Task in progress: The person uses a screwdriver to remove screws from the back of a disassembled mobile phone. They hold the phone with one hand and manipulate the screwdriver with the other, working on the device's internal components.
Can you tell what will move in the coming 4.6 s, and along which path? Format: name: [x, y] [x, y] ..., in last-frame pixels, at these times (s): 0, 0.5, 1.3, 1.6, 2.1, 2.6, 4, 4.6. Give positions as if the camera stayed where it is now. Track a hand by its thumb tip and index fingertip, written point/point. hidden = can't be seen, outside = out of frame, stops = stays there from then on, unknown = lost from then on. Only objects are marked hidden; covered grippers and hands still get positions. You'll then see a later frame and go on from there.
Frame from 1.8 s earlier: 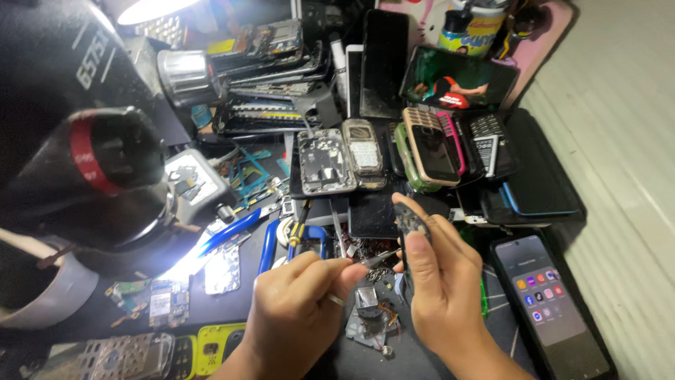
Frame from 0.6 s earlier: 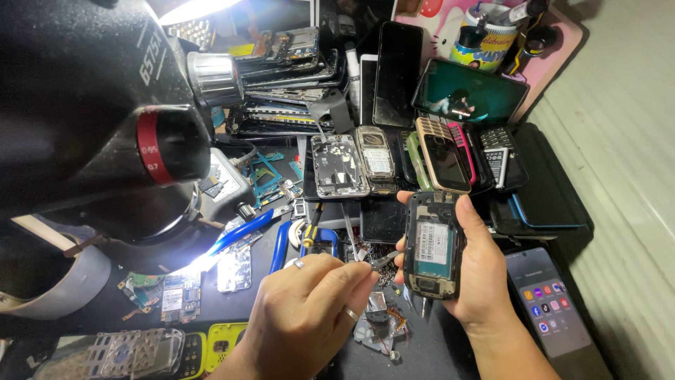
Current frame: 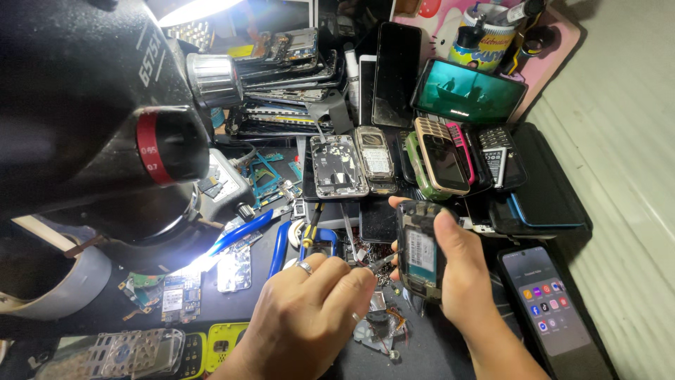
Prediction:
black phone with open back and white label: [421, 250] [424, 253] [423, 253] [422, 252] [437, 244] [433, 247] [422, 255] [422, 256]
left hand: [366, 294]/[362, 284] [357, 300]/[368, 281] [356, 308]/[370, 286] [349, 292]/[371, 282] [359, 277]/[360, 261] [368, 292]/[366, 278] [364, 289]/[369, 278] [359, 297]/[373, 281]
right hand: [449, 213]/[398, 206] [452, 211]/[401, 209] [456, 212]/[401, 208] [452, 215]/[401, 206] [475, 196]/[409, 197] [469, 196]/[401, 201] [448, 212]/[399, 210] [443, 220]/[401, 209]

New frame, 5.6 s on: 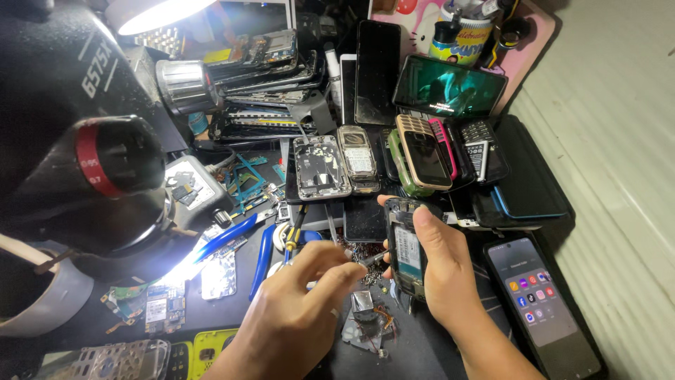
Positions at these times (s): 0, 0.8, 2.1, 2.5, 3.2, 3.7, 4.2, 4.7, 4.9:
left hand: [347, 287]/[353, 275] [348, 281]/[341, 268] [345, 295]/[348, 283] [348, 300]/[350, 286] [346, 298]/[353, 274] [355, 282]/[350, 270] [354, 287]/[352, 273] [352, 284]/[349, 272] [340, 277]/[342, 272]
right hand: [427, 208]/[384, 204] [448, 189]/[382, 200] [457, 185]/[379, 197] [458, 185]/[379, 197] [453, 195]/[383, 196] [445, 197]/[382, 198] [440, 198]/[380, 201] [444, 195]/[381, 199] [452, 188]/[384, 199]

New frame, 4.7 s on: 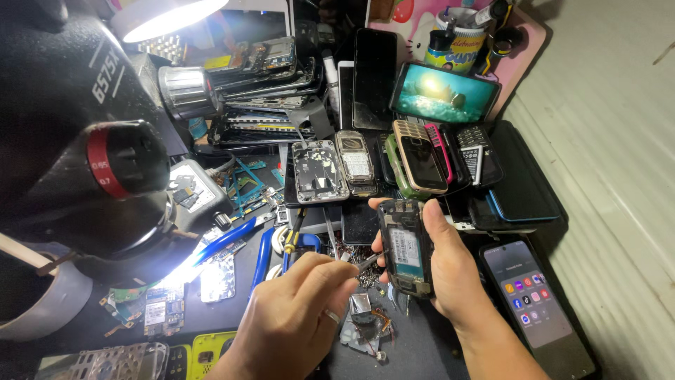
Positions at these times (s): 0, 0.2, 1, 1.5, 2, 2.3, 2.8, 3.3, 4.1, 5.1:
black phone with open back and white label: [405, 248] [412, 243] [399, 255] [399, 254] [402, 253] [402, 253] [409, 247] [401, 252] [393, 256] [399, 258]
small silver screwdriver: [364, 264] [360, 265] [347, 258] [352, 264] [355, 266] [356, 266] [366, 274] [373, 279] [382, 282] [384, 289]
left hand: [348, 285]/[346, 273] [337, 278]/[339, 273] [343, 288]/[344, 275] [336, 283]/[335, 275] [339, 288]/[338, 278] [338, 293]/[339, 279] [357, 301]/[351, 291] [362, 307]/[364, 296] [367, 312]/[373, 298] [372, 306]/[365, 299]
right hand: [438, 198]/[377, 202] [447, 191]/[380, 201] [427, 203]/[370, 216] [425, 202]/[373, 214] [429, 201]/[374, 215] [430, 199]/[372, 213] [443, 190]/[384, 175] [433, 193]/[369, 185] [423, 198]/[360, 196] [427, 207]/[375, 199]

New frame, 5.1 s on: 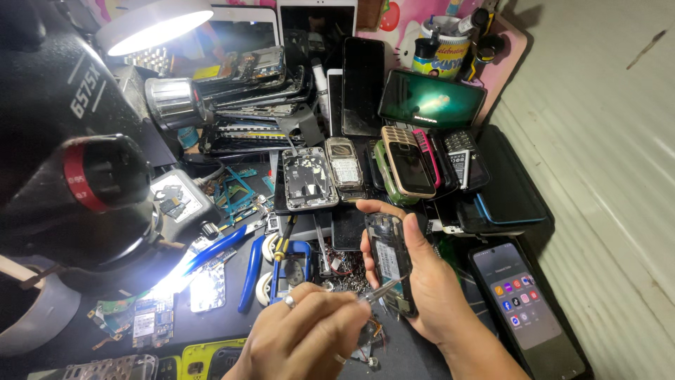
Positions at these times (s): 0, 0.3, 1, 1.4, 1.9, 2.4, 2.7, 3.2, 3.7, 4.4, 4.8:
small silver screwdriver: [372, 296] [366, 294] [372, 289] [369, 290] [371, 291] [372, 290] [372, 289] [370, 291] [361, 288] [370, 292] [364, 292]
left hand: [361, 313]/[354, 307] [358, 312]/[348, 290] [342, 314]/[348, 295] [358, 323]/[349, 292] [357, 319]/[353, 295] [359, 321]/[353, 294] [350, 318]/[348, 300] [355, 321]/[347, 297] [347, 301]/[341, 293] [353, 306]/[347, 296] [346, 305]/[342, 294]
right hand: [415, 212]/[364, 206] [414, 215]/[364, 208] [418, 211]/[369, 207] [418, 210]/[370, 204] [420, 209]/[371, 203] [418, 209]/[372, 204] [419, 210]/[373, 203] [417, 211]/[371, 203] [421, 206]/[373, 201] [424, 208]/[363, 207] [429, 205]/[367, 205]

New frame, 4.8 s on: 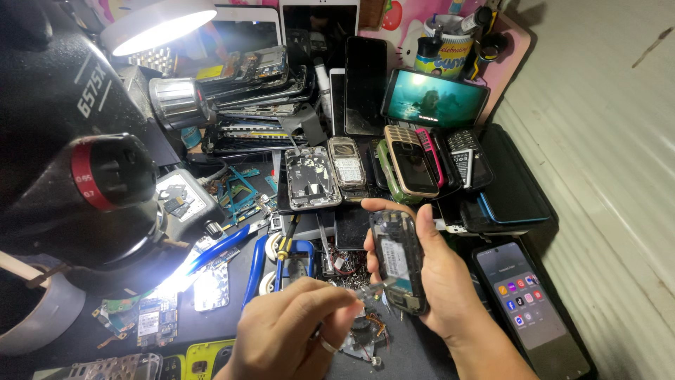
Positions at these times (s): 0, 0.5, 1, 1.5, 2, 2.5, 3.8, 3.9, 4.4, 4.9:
black phone with open back and white label: [399, 262] [388, 270] [386, 272] [389, 271] [393, 269] [383, 276] [381, 277] [382, 277] [389, 270] [393, 265]
small silver screwdriver: [367, 291] [342, 272] [344, 272] [342, 272] [346, 273] [346, 267] [350, 274] stops
left hand: [349, 303]/[346, 293] [331, 285]/[329, 273] [336, 289]/[332, 275] [331, 288]/[329, 275] [332, 293]/[327, 286] [335, 299]/[335, 283] [338, 307]/[341, 290] [338, 307]/[341, 290] [342, 303]/[348, 286] [343, 307]/[342, 293]
right hand: [432, 204]/[370, 205] [405, 220]/[359, 217] [403, 220]/[356, 222] [409, 217]/[358, 220] [414, 210]/[358, 218] [394, 214]/[339, 229] [392, 216]/[338, 231] [392, 217]/[338, 232] [404, 210]/[348, 222] [409, 207]/[353, 216]

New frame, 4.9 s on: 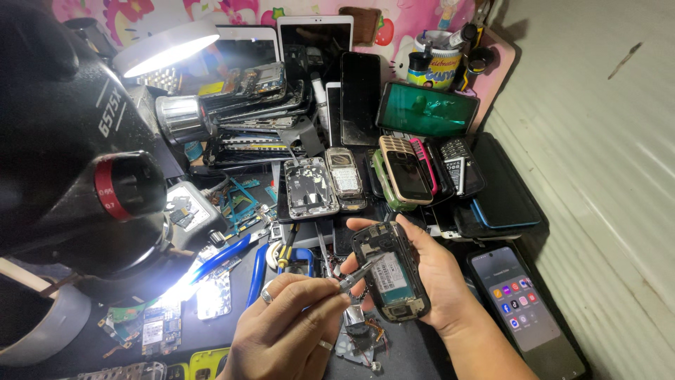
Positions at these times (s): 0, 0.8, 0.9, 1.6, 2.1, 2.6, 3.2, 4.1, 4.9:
black phone with open back and white label: [390, 271] [396, 251] [398, 248] [412, 232] [413, 229] [412, 230] [410, 231] [400, 240] [398, 244]
small silver screwdriver: [351, 280] [351, 281] [351, 281] [357, 294] [365, 298] stops
left hand: [343, 311]/[341, 298] [342, 312]/[340, 301] [343, 310]/[339, 302] [343, 325]/[349, 312] [355, 332]/[355, 319] [357, 331]/[356, 327] [355, 325]/[357, 318] [349, 328]/[355, 321] [348, 328]/[357, 315]
right hand: [405, 214]/[351, 224] [424, 208]/[371, 219] [428, 205]/[374, 214] [444, 200]/[395, 196] [446, 199]/[398, 193] [443, 200]/[397, 194] [440, 200]/[394, 197] [429, 218]/[388, 205] [419, 219]/[389, 210]

